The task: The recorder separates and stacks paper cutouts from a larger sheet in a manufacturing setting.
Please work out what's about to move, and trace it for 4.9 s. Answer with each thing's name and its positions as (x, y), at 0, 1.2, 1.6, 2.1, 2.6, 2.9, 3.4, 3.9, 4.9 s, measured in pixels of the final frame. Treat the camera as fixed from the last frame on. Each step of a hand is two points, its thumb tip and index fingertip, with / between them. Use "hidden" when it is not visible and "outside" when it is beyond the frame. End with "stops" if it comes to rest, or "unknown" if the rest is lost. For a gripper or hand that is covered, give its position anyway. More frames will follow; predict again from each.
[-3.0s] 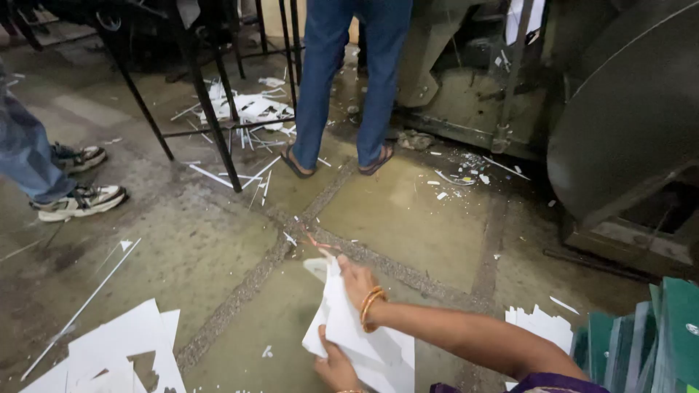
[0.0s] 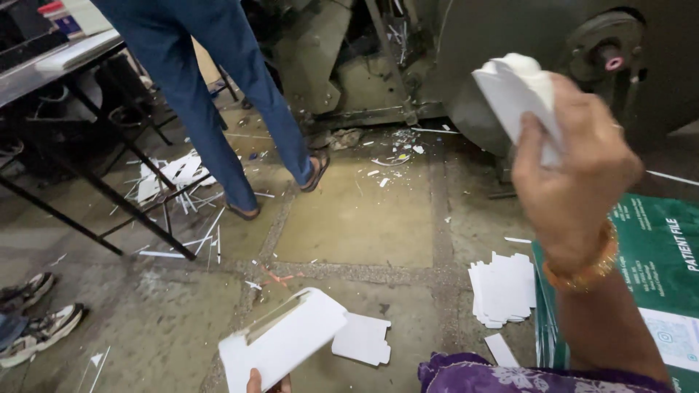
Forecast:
stack of white paper frames with a cut-out window: (282, 341) (261, 360) (264, 354) (214, 364) outside outside (200, 350) (193, 379) outside
thick stack of white paper cutouts: (522, 107) (494, 137) (462, 154) (371, 273) (348, 342) (326, 353) outside (345, 390) (378, 332)
left hand: (252, 370)/(251, 351) (242, 380)/(242, 369) (248, 377)/(244, 371) outside outside outside outside outside (371, 372)/(362, 375)
right hand: (532, 119)/(548, 82) (508, 141)/(527, 105) (480, 153)/(491, 121) (372, 270)/(357, 238) (338, 344)/(317, 340) (314, 351)/(308, 341) (331, 392)/(326, 374) (334, 381)/(332, 367) (375, 319)/(375, 291)

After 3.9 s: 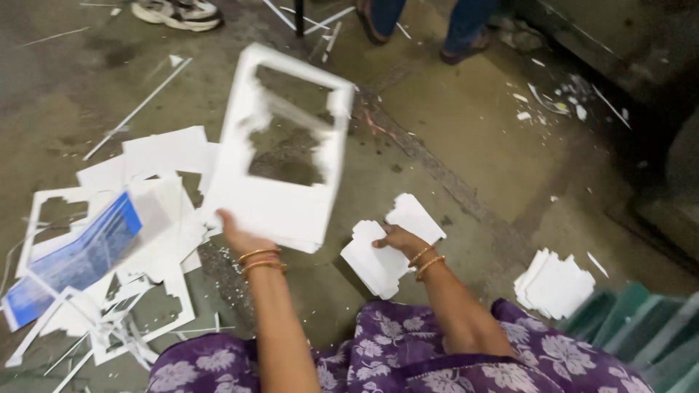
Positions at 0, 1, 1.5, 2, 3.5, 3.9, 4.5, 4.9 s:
stack of white paper frames with a cut-out window: (278, 158) (248, 249) stops
thick stack of white paper cutouts: (375, 259) (425, 234) (426, 240) (387, 215) (448, 239) (488, 265) hidden hidden
left hand: (218, 211)/(236, 189) (396, 260)/(382, 255) (412, 257)/(403, 246) (364, 225)/(353, 207) (303, 238)/(281, 234) (294, 252)/(273, 243) (313, 222)/(286, 211) (292, 208)/(266, 201)
right hand: (374, 247)/(372, 234) (430, 227)/(444, 207) (424, 237)/(430, 233) (388, 222)/(384, 205) (441, 234)/(433, 212) (465, 266)/(459, 258) outside outside

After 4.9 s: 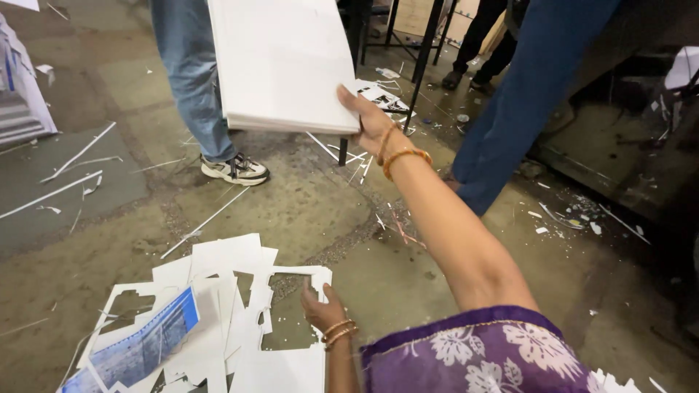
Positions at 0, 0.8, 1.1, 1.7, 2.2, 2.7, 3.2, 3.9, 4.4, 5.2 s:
thick stack of white die-cut sheets: (284, 60) (394, 250) (406, 279) (411, 323) (410, 318) (405, 315) (414, 326) (411, 324) (416, 334) (425, 344)
left hand: (325, 287)/(305, 279) (311, 261)/(329, 246) (329, 299)/(326, 290) (360, 337)/(349, 319) (368, 336)/(347, 317) (367, 338)/(344, 326) (367, 345)/(350, 339) (370, 351)/(361, 341) (359, 331)/(359, 334) (367, 327)/(368, 330)
right hand: (341, 88)/(328, 94) (466, 254)/(453, 237) (475, 279)/(467, 266) (469, 317)/(463, 299) (470, 313)/(466, 292) (466, 303)/(465, 297) (478, 317)/(478, 312) (398, 335)/(394, 310) (411, 313)/(413, 296) (415, 318)/(412, 316)

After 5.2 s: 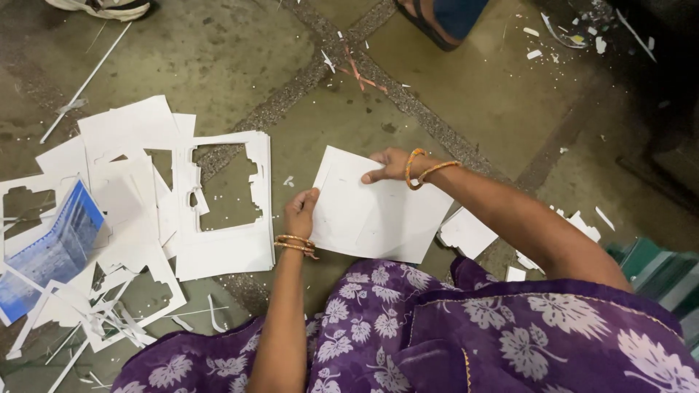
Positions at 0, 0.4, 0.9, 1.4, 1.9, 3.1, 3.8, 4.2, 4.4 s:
thick stack of white die-cut sheets: (377, 207) (366, 156) (379, 163) (390, 161) (394, 167) (392, 164) (378, 157) stops
left hand: (315, 192)/(318, 193) (312, 200)/(302, 191) (345, 206)/(347, 199) (350, 191)/(352, 187) (355, 175)/(333, 151) (358, 187)/(330, 151) (345, 173)/(336, 172) (352, 195)/(346, 186) (352, 196)/(347, 185)
right hand: (365, 183)/(365, 177) (385, 129)/(385, 127) (413, 112)/(409, 120) (432, 140)/(426, 114) (438, 106)/(446, 125) (437, 102)/(437, 117) (426, 99)/(416, 107) (420, 105)/(416, 110) (422, 104)/(415, 112)

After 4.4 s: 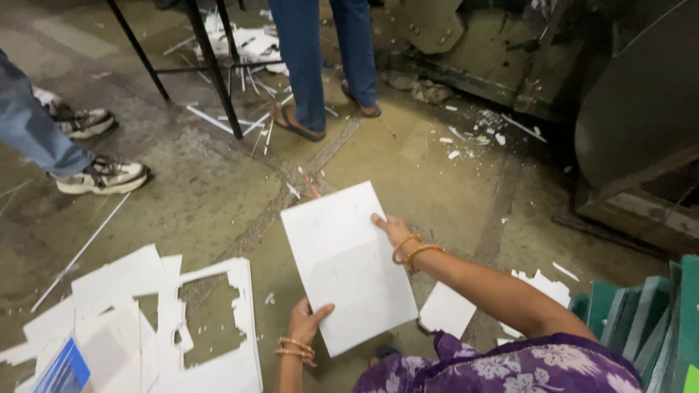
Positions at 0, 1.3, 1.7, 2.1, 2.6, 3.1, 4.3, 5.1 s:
thick stack of white die-cut sheets: (348, 266) (325, 313) (330, 320) (330, 319) (338, 329) (335, 321) (334, 318) (327, 322)
left hand: (332, 304)/(326, 296) (274, 297)/(280, 291) (293, 303)/(292, 296) (302, 311)/(298, 298) (309, 325)/(309, 302) (310, 311)/(305, 295) (316, 314)/(315, 303) (303, 303)/(305, 294)
right hand: (373, 214)/(371, 221) (349, 269)/(344, 273) (348, 247)/(340, 252) (354, 244)/(360, 249) (344, 241)/(351, 266) (339, 227)/(343, 231) (300, 285)/(307, 282) (294, 274)/(300, 261)

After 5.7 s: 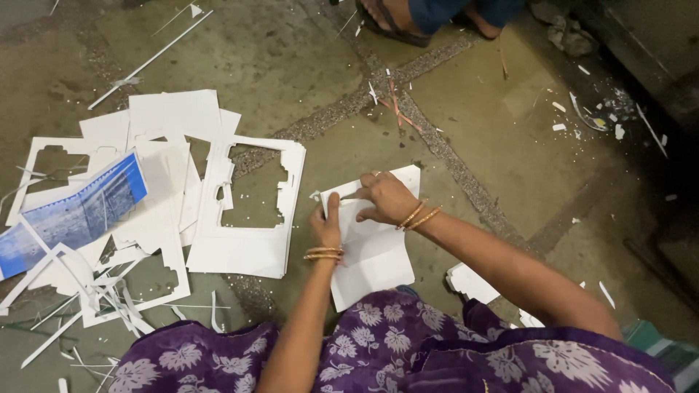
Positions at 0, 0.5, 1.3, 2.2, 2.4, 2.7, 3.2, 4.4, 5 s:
thick stack of white die-cut sheets: (371, 238) (377, 243) (381, 235) (375, 237) (373, 235) (375, 231) (371, 228) (364, 229) (356, 230)
left hand: (335, 197)/(339, 211) (333, 202)/(342, 217) (336, 203)/(343, 228) (330, 192)/(321, 192) (359, 190)/(352, 185) (378, 227)/(366, 186) (368, 219)/(365, 206) (353, 218)/(345, 208) (370, 199)/(353, 196)
right hand: (360, 221)/(359, 199) (363, 225)/(365, 207) (372, 227)/(359, 193) (372, 227)/(369, 218) (364, 224)/(364, 209) (373, 220)/(363, 204) (392, 190)/(396, 153) (404, 183)/(400, 181) (376, 180)/(385, 188)

